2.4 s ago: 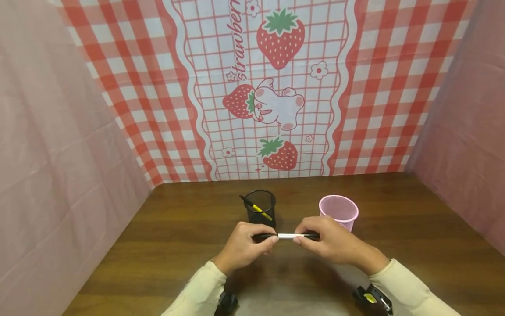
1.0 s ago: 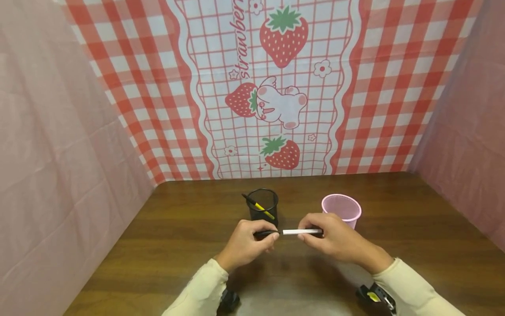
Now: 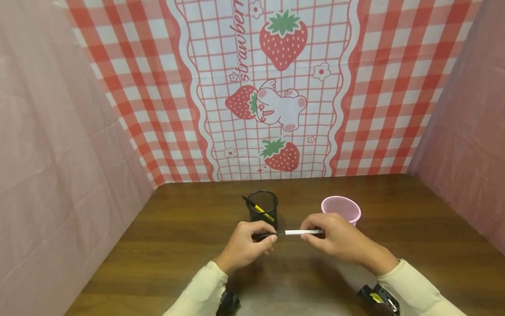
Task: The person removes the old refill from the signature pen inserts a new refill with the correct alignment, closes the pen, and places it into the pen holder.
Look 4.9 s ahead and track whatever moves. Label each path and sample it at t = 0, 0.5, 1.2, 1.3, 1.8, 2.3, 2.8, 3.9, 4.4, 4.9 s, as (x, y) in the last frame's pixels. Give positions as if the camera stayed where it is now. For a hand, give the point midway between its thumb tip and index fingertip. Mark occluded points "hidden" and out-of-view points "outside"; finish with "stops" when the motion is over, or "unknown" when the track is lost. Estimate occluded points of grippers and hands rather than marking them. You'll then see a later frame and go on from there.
black pen grip section: (264, 236) (263, 235) (260, 234) (259, 233) (257, 232) (257, 232) (258, 233) (253, 229) stops
thin pen refill: (281, 233) (281, 234) (278, 232) (278, 231) (276, 230) (276, 231) (277, 231) (273, 226) stops
left hand: (281, 237) (279, 236) (277, 235) (277, 235) (274, 234) (274, 234) (275, 233) (272, 228) stops

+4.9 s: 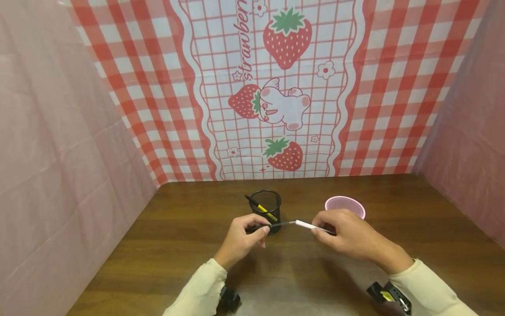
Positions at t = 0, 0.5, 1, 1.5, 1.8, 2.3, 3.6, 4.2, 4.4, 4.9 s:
white pen barrel: (314, 227) (315, 227) (314, 232) (307, 241) (308, 245) (308, 248) (314, 254) stops
right hand: (317, 231) (318, 230) (316, 235) (313, 246) (314, 249) (315, 252) (321, 257) stops

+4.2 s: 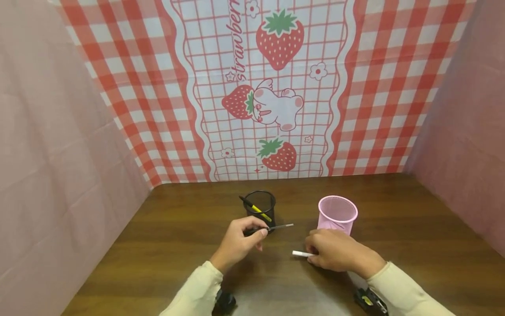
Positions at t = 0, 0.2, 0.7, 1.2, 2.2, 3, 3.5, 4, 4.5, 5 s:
right hand: (316, 257) (315, 257) (315, 257) (311, 254) (308, 243) (303, 239) stops

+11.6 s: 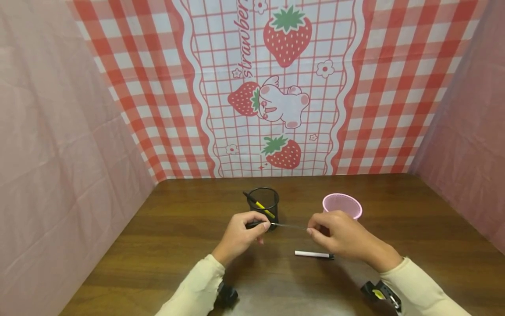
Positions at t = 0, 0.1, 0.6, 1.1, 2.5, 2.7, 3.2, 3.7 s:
thin pen refill: (292, 226) (292, 227) (288, 233) (285, 238) (282, 258) (283, 262) (284, 265) (283, 267)

